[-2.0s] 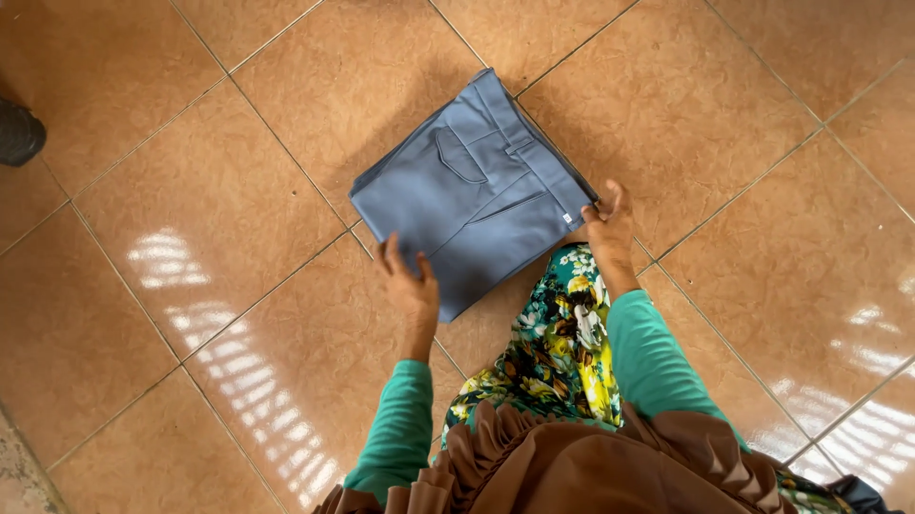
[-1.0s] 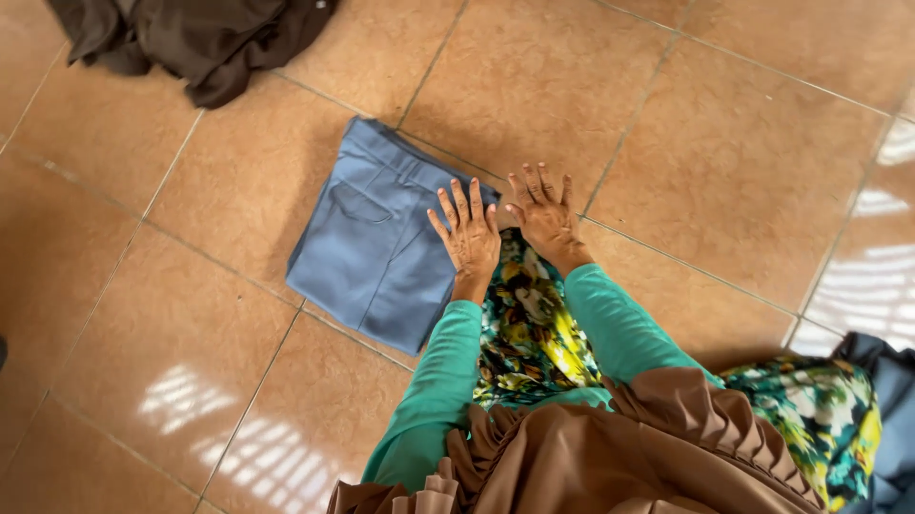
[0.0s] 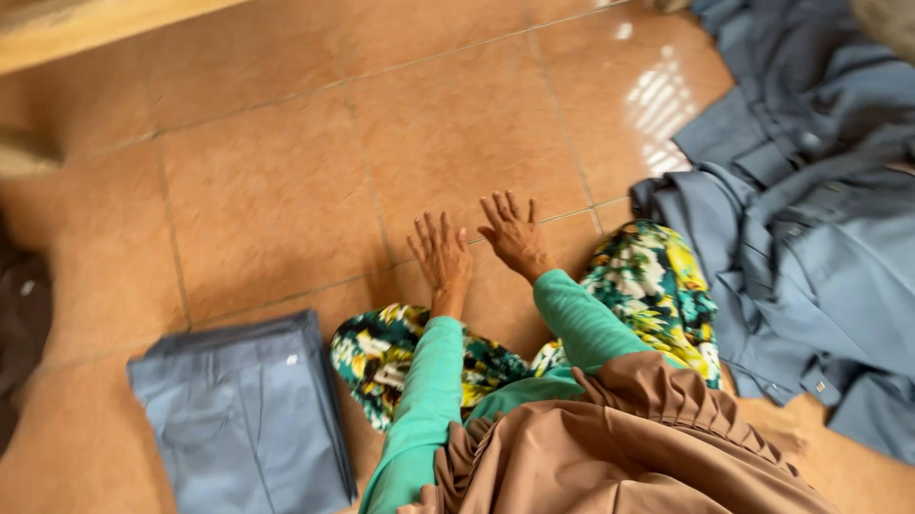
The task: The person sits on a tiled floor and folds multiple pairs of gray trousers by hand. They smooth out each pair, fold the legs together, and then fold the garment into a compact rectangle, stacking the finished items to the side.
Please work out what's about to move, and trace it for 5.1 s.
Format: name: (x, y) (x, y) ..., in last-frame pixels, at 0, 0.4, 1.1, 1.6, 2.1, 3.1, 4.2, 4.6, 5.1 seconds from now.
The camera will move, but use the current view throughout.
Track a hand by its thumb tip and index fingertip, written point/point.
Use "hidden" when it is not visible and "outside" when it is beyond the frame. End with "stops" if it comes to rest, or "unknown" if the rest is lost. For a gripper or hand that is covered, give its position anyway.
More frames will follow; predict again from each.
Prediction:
gray trousers: (855, 271) (855, 271) (855, 271) (887, 295) (872, 310) (883, 284) (675, 168) (578, 171) (456, 187)
left hand: (463, 231)/(445, 214) (586, 223)/(571, 204) (754, 227)/(757, 204) (770, 223)/(790, 191) (791, 227)/(789, 221) (731, 190)/(737, 178) (497, 179)/(498, 181) (390, 240)/(391, 242) (358, 243)/(349, 279)
right hand: (479, 229)/(484, 197) (598, 217)/(615, 191) (797, 232)/(806, 233) (815, 234)/(819, 240) outside (825, 194)/(825, 176) (661, 193)/(658, 186) (542, 220)/(539, 217) (413, 252)/(415, 254)

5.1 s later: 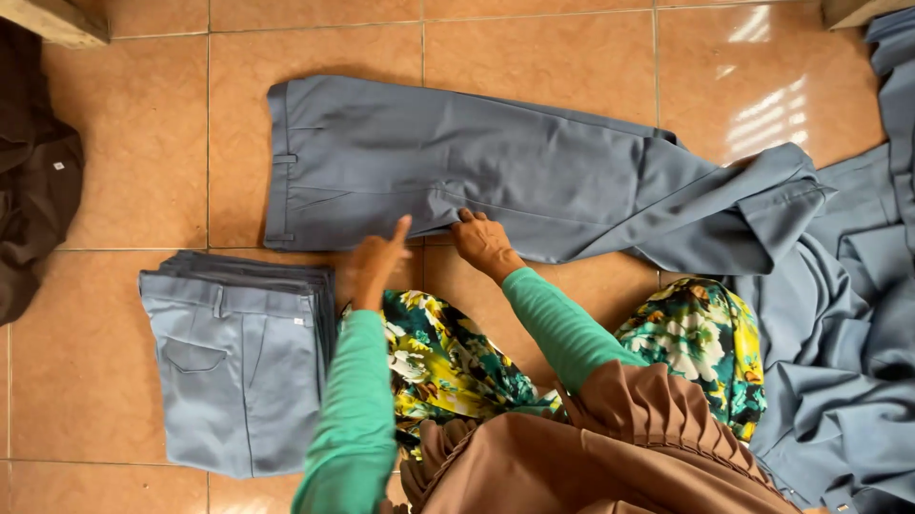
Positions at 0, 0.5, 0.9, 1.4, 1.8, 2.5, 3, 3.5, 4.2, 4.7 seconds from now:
gray trousers: (522, 171) (467, 168) (413, 181) (408, 181) (380, 158) (393, 187) (401, 185) (398, 187) (462, 195) (491, 197)
left hand: (405, 217)/(385, 249) (380, 209)/(377, 232) (341, 252)/(316, 229) (473, 207)/(482, 220) (390, 124)/(402, 138) (419, 238)/(421, 266) (422, 242)/(419, 269) (423, 240)/(419, 267) (516, 263)/(518, 282) (587, 285)/(601, 257)
right hand: (459, 236)/(459, 237) (537, 257)/(532, 254) (551, 264)/(555, 268) (569, 257)/(573, 265) (632, 177)/(629, 185) (634, 244)/(637, 232) (615, 206)/(623, 198) (624, 237)/(642, 236) (740, 221)/(754, 209) (732, 177)/(737, 152)

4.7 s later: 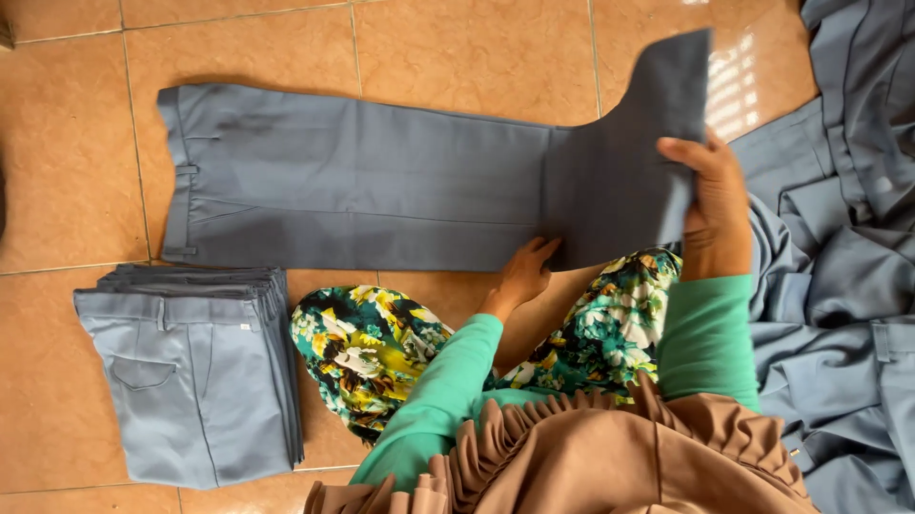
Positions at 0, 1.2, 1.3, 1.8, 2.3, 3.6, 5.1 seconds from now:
gray trousers: (436, 186) (363, 186) (386, 186) (522, 187) (497, 186) (483, 204) (481, 212)
left hand: (544, 265)/(555, 236) (390, 241)/(381, 216) (409, 242)/(403, 218) (555, 300)/(555, 270) (544, 296)/(544, 301) (443, 260)/(438, 256) (517, 279)/(505, 278)
right hand: (656, 149)/(661, 123) (541, 212)/(551, 213) (558, 207)/(572, 209) (579, 169)/(595, 168) (526, 257)/(525, 223) (536, 292)/(532, 236) (535, 221)/(542, 217)

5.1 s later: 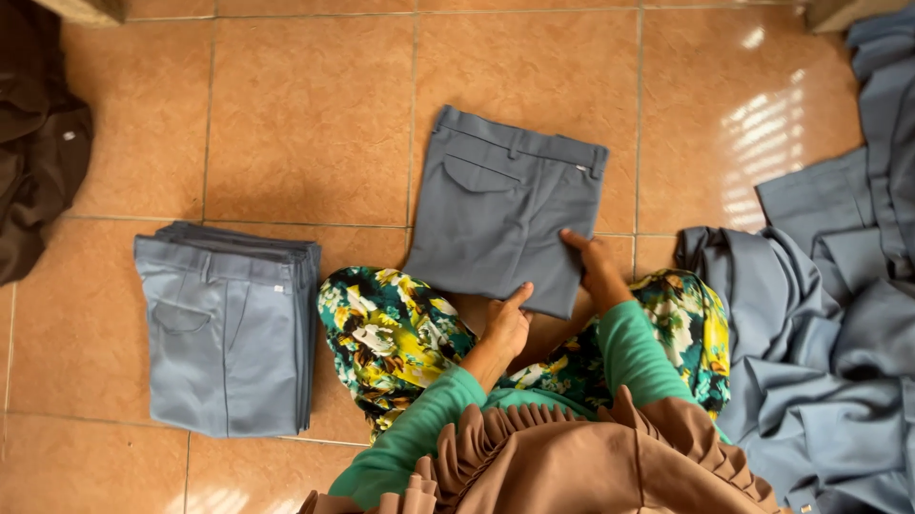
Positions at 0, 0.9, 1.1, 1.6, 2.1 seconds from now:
gray trousers: (508, 211) (404, 196) (213, 232) (213, 348) (222, 347)
left hand: (534, 279)/(523, 277) (357, 298)/(359, 268) (203, 367)/(201, 343) (256, 434)/(237, 427) (263, 432)/(221, 451)
right hand: (558, 228)/(566, 227) (447, 53)/(456, 36) (238, 60)/(250, 26) (277, 292)/(295, 262) (281, 286)/(300, 253)

